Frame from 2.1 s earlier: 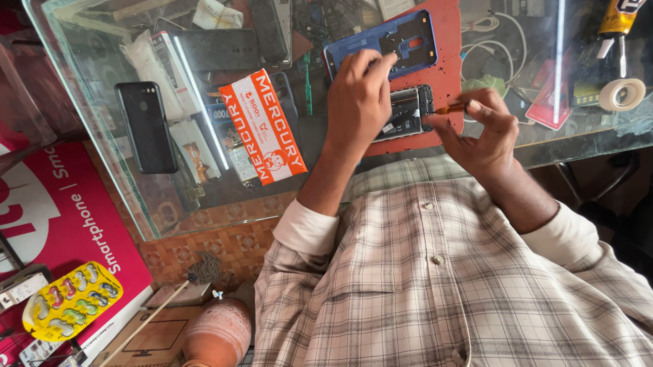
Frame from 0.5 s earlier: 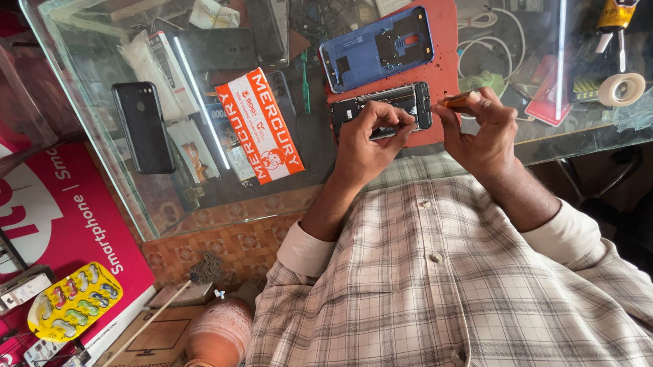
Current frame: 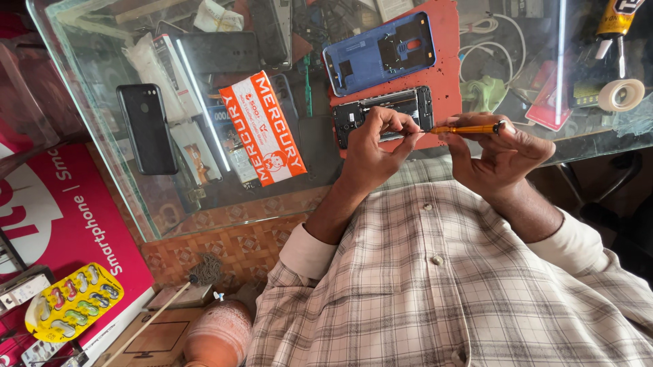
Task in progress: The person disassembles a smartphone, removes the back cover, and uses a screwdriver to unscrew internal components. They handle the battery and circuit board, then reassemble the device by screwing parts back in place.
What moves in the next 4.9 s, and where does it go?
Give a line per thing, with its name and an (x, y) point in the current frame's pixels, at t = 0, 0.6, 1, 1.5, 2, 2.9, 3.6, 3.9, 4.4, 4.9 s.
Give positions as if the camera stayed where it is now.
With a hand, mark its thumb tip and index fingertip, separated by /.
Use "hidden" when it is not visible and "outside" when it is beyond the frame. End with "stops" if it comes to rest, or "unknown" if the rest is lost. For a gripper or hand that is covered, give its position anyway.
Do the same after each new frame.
orange precision screwdriver: (464, 129) (442, 91) (438, 86) (448, 80) (448, 79) (449, 81) (448, 81) (446, 83) (441, 82) (437, 82)
left hand: (417, 133)/(396, 129) (413, 98)/(409, 80) (392, 106)/(410, 75) (378, 116)/(388, 85) (399, 113)/(411, 88) (366, 112)/(378, 92) (401, 110)/(411, 84) (404, 120)/(413, 82) (429, 142)/(409, 86) (431, 138)/(416, 102)
right hand: (448, 133)/(507, 122) (442, 95)/(464, 93) (441, 93)/(460, 79) (446, 85)/(466, 72) (446, 85)/(467, 73) (444, 89)/(465, 77) (443, 90)/(468, 77) (432, 87)/(464, 77) (430, 89)/(462, 70) (431, 90)/(459, 76)

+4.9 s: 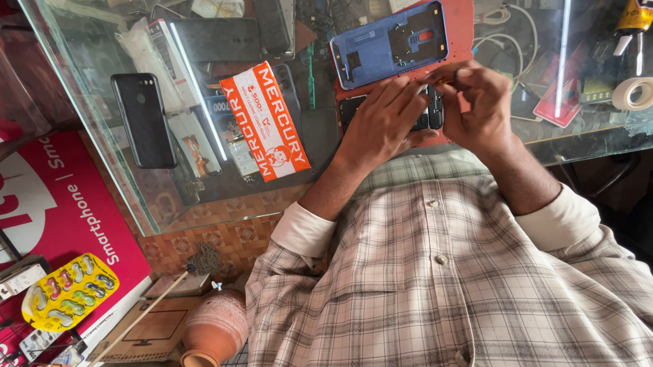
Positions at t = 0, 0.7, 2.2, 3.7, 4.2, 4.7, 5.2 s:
orange precision screwdriver: (445, 79) (447, 78) (537, 78) (495, 140) (470, 131) (464, 125) (460, 125)
left hand: (436, 136)/(422, 99) (435, 135)/(427, 103) (386, 61)/(388, 55) (436, 131)/(414, 114) (439, 128)/(425, 110) (418, 129)/(431, 106) (418, 126)/(429, 108)
right hand: (438, 86)/(468, 73) (434, 77)/(467, 64) (509, 76)/(580, 74) (470, 136)/(529, 149) (464, 133)/(492, 129) (462, 128)/(485, 130) (447, 125)/(481, 125)

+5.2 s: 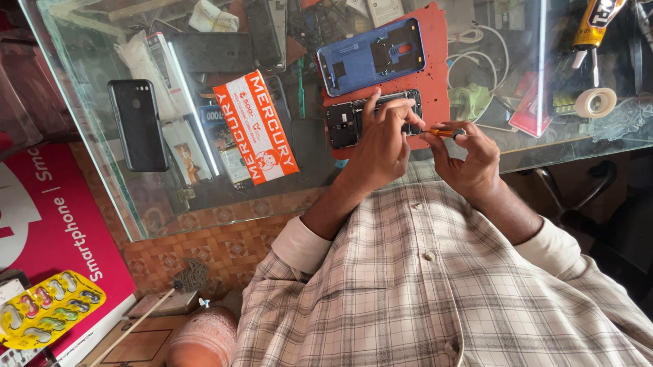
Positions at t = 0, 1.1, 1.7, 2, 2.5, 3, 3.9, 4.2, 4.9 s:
orange precision screwdriver: (442, 131) (435, 132) (435, 131) (440, 129) (440, 125) (444, 131) (464, 143) (451, 140) (437, 130)
left hand: (403, 133)/(413, 115) (379, 39)/(377, 34) (377, 31)/(377, 34) (391, 47)/(383, 27) (406, 114)/(394, 103) (405, 117)/(389, 109) (415, 145)/(393, 133) (418, 138)/(395, 131) (401, 141)/(409, 128)
right hand: (430, 132)/(460, 130) (428, 134)/(447, 124) (426, 137)/(449, 130) (427, 127)/(455, 127) (434, 132)/(455, 121) (435, 127)/(459, 119) (443, 143)/(494, 139) (446, 143)/(475, 141) (437, 134)/(455, 128)

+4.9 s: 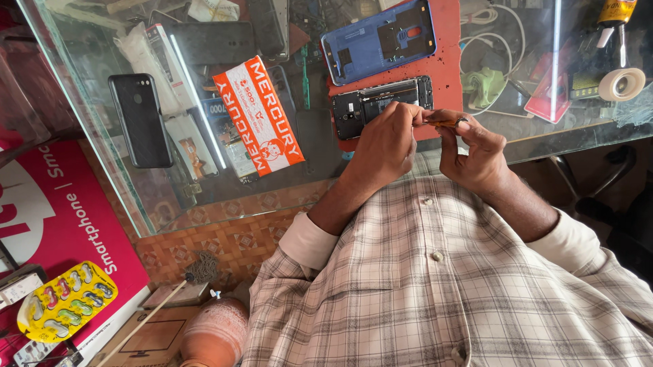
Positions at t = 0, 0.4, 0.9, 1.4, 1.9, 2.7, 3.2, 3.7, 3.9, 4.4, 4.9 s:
orange precision screwdriver: (445, 122) (439, 124) (439, 125) (443, 119) (441, 121) (439, 123) (449, 123) (452, 117) (485, 114) (468, 141) (465, 142)
left hand: (407, 134)/(415, 120) (397, 111)/(402, 97) (394, 31)/(388, 20) (386, 17)/(385, 12) (402, 52)/(392, 48) (396, 112)/(380, 106) (395, 110)/(380, 107) (396, 115)/(376, 111) (407, 127)/(386, 121) (419, 135)/(396, 125) (420, 133)/(398, 124)
right hand: (445, 126)/(463, 121) (431, 126)/(453, 113) (424, 130)/(457, 122) (439, 118)/(452, 112) (429, 134)/(449, 121) (433, 125)/(445, 113) (434, 121)/(464, 116) (436, 120)/(473, 106) (465, 118)/(525, 106) (452, 139)/(500, 143) (445, 141)/(489, 149)

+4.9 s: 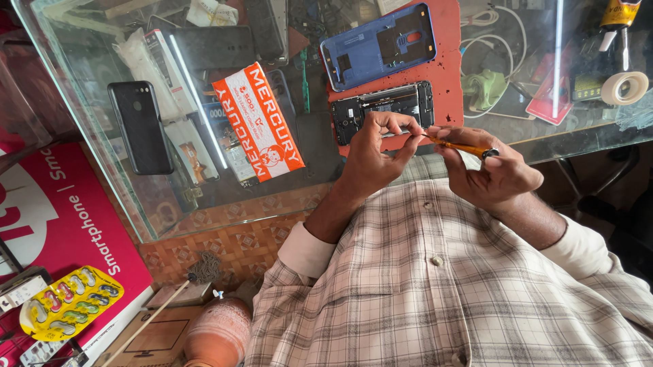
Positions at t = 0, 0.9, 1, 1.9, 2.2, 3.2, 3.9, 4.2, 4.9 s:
orange precision screwdriver: (464, 148) (448, 99) (447, 100) (439, 98) (435, 102) (433, 94) (455, 87) (495, 109) (472, 138)
left hand: (420, 137)/(397, 129) (398, 116)/(413, 90) (398, 117)/(412, 90) (424, 130)/(412, 99) (418, 121)/(411, 101) (391, 27)/(387, 26) (393, 49)/(386, 45) (407, 125)/(389, 108) (419, 135)/(396, 119)
right hand: (445, 146)/(488, 155) (445, 105)/(468, 106) (444, 103)/(466, 105) (417, 95)/(455, 82) (416, 104)/(447, 96) (430, 107)/(450, 95) (435, 96)/(488, 76) (472, 110)/(551, 101) (448, 136)/(510, 135)

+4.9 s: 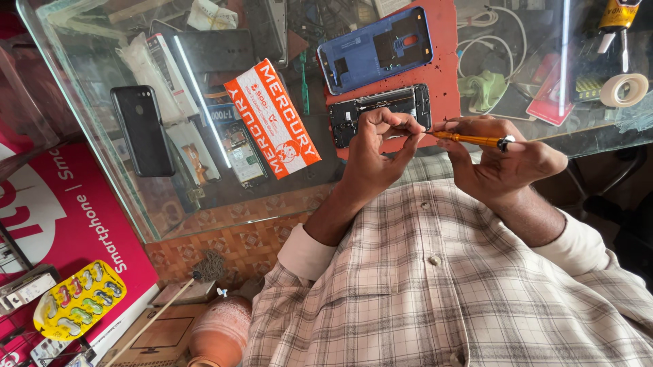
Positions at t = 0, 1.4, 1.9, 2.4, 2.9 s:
orange precision screwdriver: (470, 139) (451, 100) (448, 92) (437, 96) (446, 97)
left hand: (418, 136)/(395, 120) (415, 111)/(413, 88) (396, 40)/(397, 33) (395, 29)/(391, 24) (393, 97)/(384, 86)
right hand: (446, 137)/(508, 136) (436, 104)/(468, 95) (439, 106)/(467, 86) (432, 108)/(459, 92) (433, 106)/(470, 90)

